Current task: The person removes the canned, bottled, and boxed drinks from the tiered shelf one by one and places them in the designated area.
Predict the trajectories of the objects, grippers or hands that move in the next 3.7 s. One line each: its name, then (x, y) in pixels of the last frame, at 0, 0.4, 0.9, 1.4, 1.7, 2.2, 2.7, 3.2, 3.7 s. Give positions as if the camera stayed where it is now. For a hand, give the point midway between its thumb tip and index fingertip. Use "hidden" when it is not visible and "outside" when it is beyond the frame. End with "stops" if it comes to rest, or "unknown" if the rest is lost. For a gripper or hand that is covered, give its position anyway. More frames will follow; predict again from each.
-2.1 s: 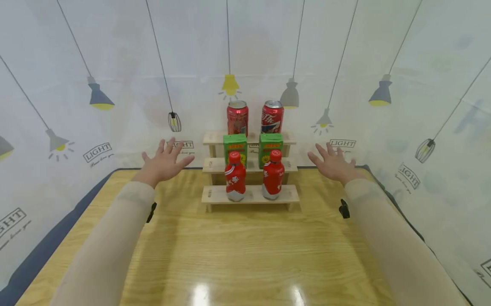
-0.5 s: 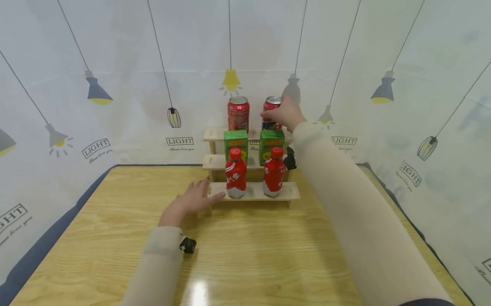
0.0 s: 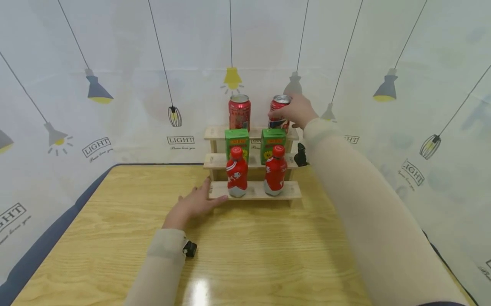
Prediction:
red Coca-Cola can: (279, 113) (307, 117) (349, 140) (358, 165) (356, 166) (354, 167) (354, 167) hidden hidden
right hand: (277, 107) (303, 109) (343, 133) (352, 155) (350, 158) (354, 138) (331, 107) (299, 103) (262, 103)

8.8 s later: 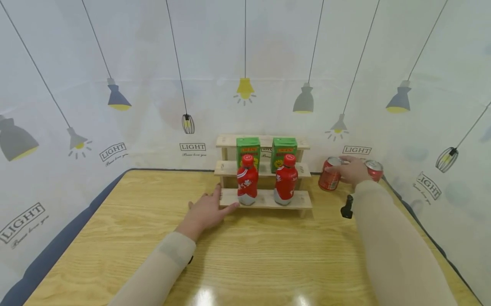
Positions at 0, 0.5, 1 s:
right hand: (330, 162) (333, 140) (303, 119)

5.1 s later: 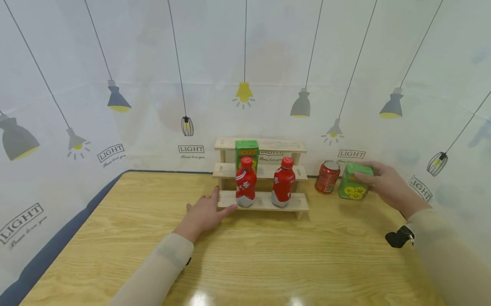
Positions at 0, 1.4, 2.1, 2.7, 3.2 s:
green drink carton: (355, 182) (376, 201) (372, 204) stops
right hand: (347, 168) (376, 184) (375, 181) (343, 132) (292, 122)

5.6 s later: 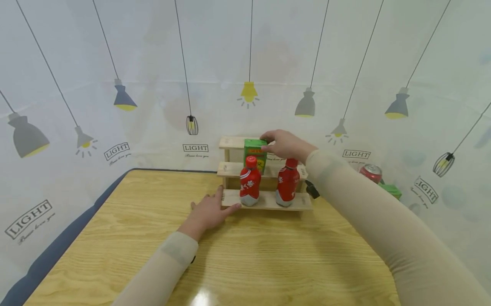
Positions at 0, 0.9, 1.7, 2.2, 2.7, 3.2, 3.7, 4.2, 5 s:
green drink carton: (255, 154) (286, 155) (296, 157) (318, 163) (340, 178) (344, 195) stops
right hand: (261, 145) (290, 145) (296, 149) (319, 151) (339, 165) (339, 181) (341, 185) stops

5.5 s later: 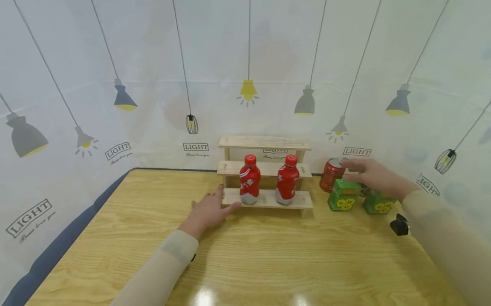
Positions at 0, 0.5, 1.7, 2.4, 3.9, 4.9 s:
red and white bottle: (288, 180) (288, 180) (294, 181) (353, 199) (406, 218) (404, 219)
right hand: (335, 169) (294, 162) (292, 172) (348, 187) (401, 202) (418, 198)

